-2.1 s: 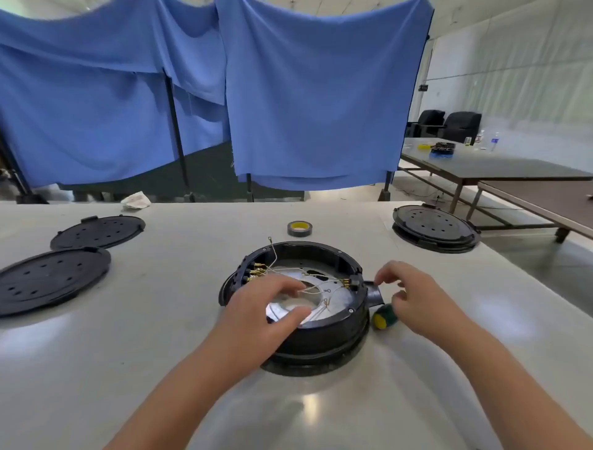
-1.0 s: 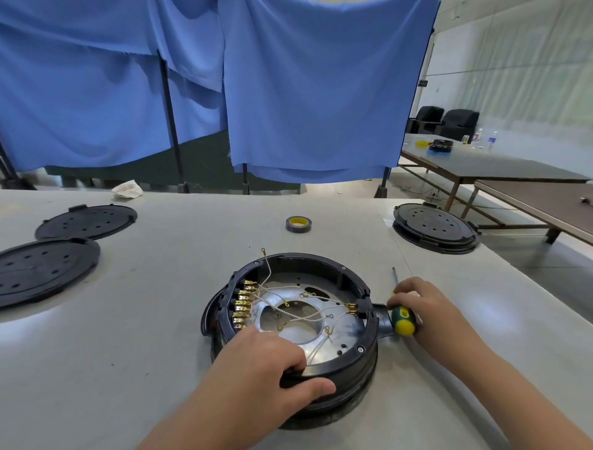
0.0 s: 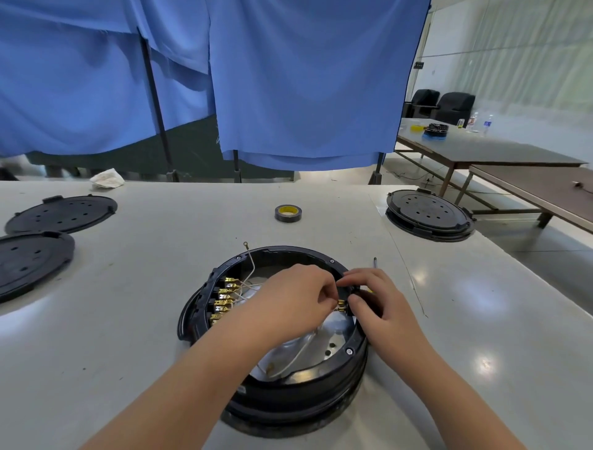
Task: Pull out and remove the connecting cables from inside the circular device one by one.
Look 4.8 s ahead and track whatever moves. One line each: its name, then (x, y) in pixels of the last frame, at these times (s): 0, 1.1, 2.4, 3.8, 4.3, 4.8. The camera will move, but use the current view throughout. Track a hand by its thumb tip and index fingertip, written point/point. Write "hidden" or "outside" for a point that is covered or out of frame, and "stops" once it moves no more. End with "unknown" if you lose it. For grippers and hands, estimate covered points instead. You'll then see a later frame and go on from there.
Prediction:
left hand: (334, 296)/(339, 300) (330, 293)/(335, 299) (341, 296)/(346, 298) (330, 287)/(336, 283) (349, 303)/(342, 303) (341, 297)/(342, 302)

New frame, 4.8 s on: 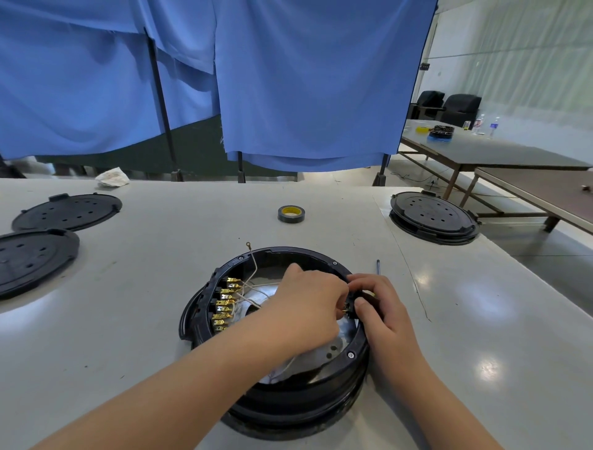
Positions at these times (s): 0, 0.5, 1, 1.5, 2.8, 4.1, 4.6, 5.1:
small brass cable connector: hidden hidden hidden hidden (228, 285) (245, 268) (269, 237) (328, 249)
left hand: (342, 300)/(343, 305) (336, 298)/(342, 303) (336, 296)/(340, 305) (341, 299)/(338, 303) (215, 281)/(227, 264) (227, 281)/(227, 265) (227, 287)/(226, 265) (219, 294)/(225, 271)
right hand: (358, 302)/(343, 290) (358, 302)/(343, 288) (359, 303)/(344, 289) (359, 302)/(345, 286) (227, 285)/(223, 282) (244, 261)/(241, 268) (274, 235)/(265, 235) (329, 251)/(328, 248)

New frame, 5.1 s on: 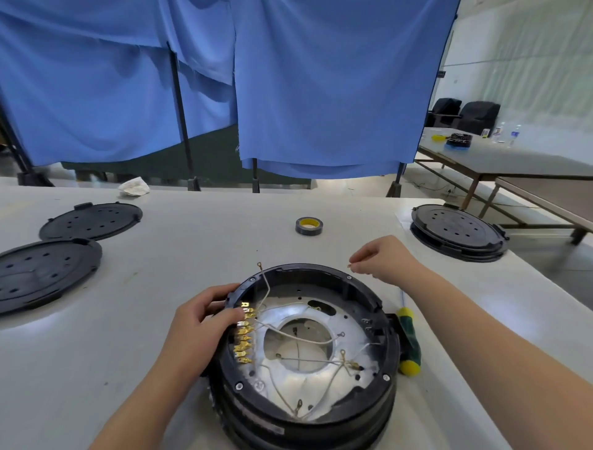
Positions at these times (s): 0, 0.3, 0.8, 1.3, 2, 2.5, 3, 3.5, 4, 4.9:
round black device housing: (306, 354) (299, 358) (302, 364) stops
small brass cable connector: (350, 265) (367, 290) hidden hidden hidden hidden hidden hidden hidden hidden
short white cable with brass terminals: (317, 361) (317, 361) (317, 361) (309, 359) (381, 277) (359, 280) hidden hidden hidden hidden
short white cable with brass terminals: (298, 348) (298, 348) (298, 348) (298, 348) (298, 348) (298, 348) (293, 348) (288, 348) (286, 327) (360, 264)
right hand: (351, 268)/(350, 265) (365, 294)/(365, 290) (305, 313)/(297, 309) (298, 361)/(301, 354) (372, 261)/(372, 268) (358, 278)/(366, 283) (312, 334)/(299, 350) (296, 342)/(305, 345) (292, 323)/(284, 324) (350, 253)/(353, 253)

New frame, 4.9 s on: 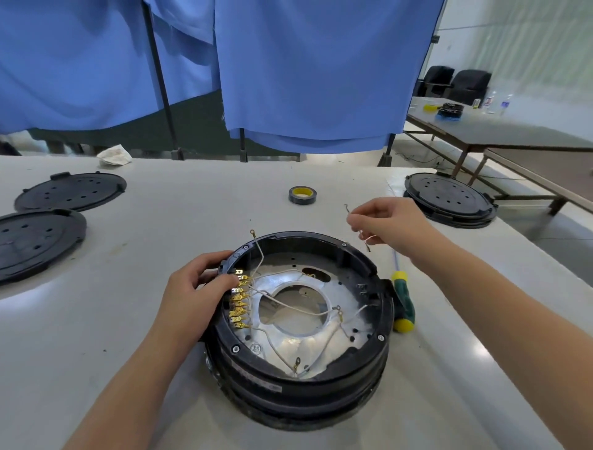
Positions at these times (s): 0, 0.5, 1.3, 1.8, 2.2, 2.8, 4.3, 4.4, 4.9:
short white cable with brass terminals: (358, 228) (366, 250) hidden hidden hidden hidden hidden hidden hidden
long white cable with brass terminals: (295, 309) (295, 309) (254, 291) (252, 288) (266, 272) (366, 225) hidden hidden hidden
thin white cable with brass terminals: (281, 273) (281, 273) (281, 273) (281, 273) (281, 273) (281, 273) (246, 298) (244, 301) (239, 305)
right hand: (347, 218)/(350, 218) (360, 239)/(364, 242) (246, 279)/(238, 283) (250, 280)/(245, 283) (265, 268)/(259, 270) (362, 189)/(363, 193) (241, 286)/(236, 287) (239, 289)/(237, 293) (231, 298)/(234, 302)

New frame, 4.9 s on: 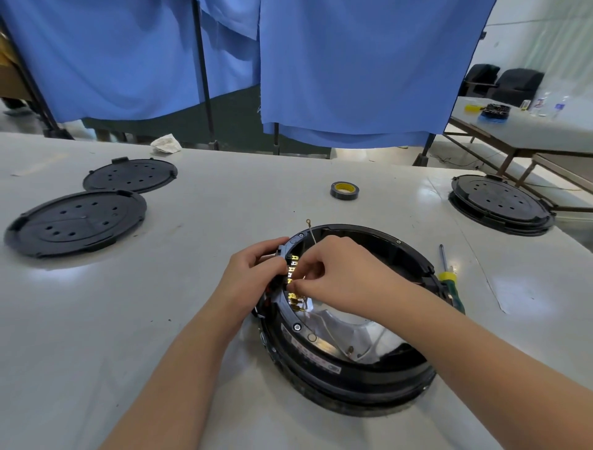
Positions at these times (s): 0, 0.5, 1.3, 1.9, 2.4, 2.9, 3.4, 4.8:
thin white cable with brass terminals: (299, 290) (301, 290) (294, 295) (295, 296) (296, 296) (314, 293) (381, 221) hidden
bent white cable with brass terminals: hidden hidden hidden hidden hidden hidden (306, 316) (301, 303)
left hand: (281, 269)/(297, 243) (280, 269)/(294, 243) (279, 267)/(292, 240) (289, 272)/(294, 241) (293, 271)/(297, 241) (292, 272)/(300, 241) (282, 274)/(295, 245) (288, 264)/(297, 243)
right hand: (287, 283)/(289, 287) (291, 280)/(299, 286) (285, 298)/(286, 295) (287, 301)/(292, 302) (288, 298)/(295, 301) (314, 277)/(314, 282) (370, 198)/(370, 202) (294, 296)/(299, 301)

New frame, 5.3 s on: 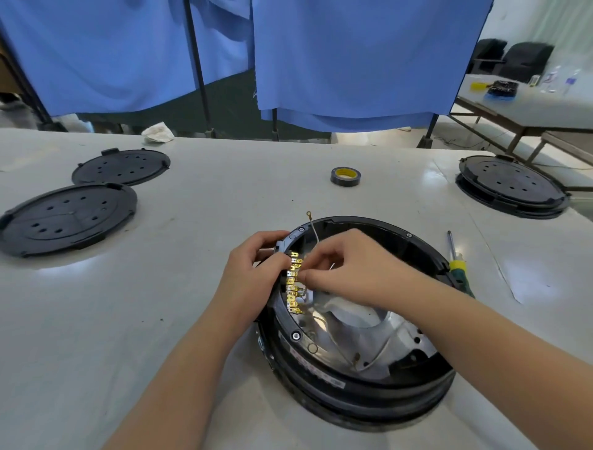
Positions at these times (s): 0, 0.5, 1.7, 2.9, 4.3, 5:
bent white cable with brass terminals: (302, 283) (300, 270) (299, 283) (299, 281) (299, 284) (303, 291)
left hand: (285, 258)/(296, 235) (283, 257)/(296, 235) (282, 257)/(294, 235) (284, 259)/(295, 234) (295, 269)/(294, 236) (295, 272)/(294, 235)
right hand: (296, 275)/(298, 279) (291, 262)/(293, 267) (289, 273)/(300, 279) (291, 271)/(305, 277) (299, 290)/(302, 296) (302, 294)/(313, 297)

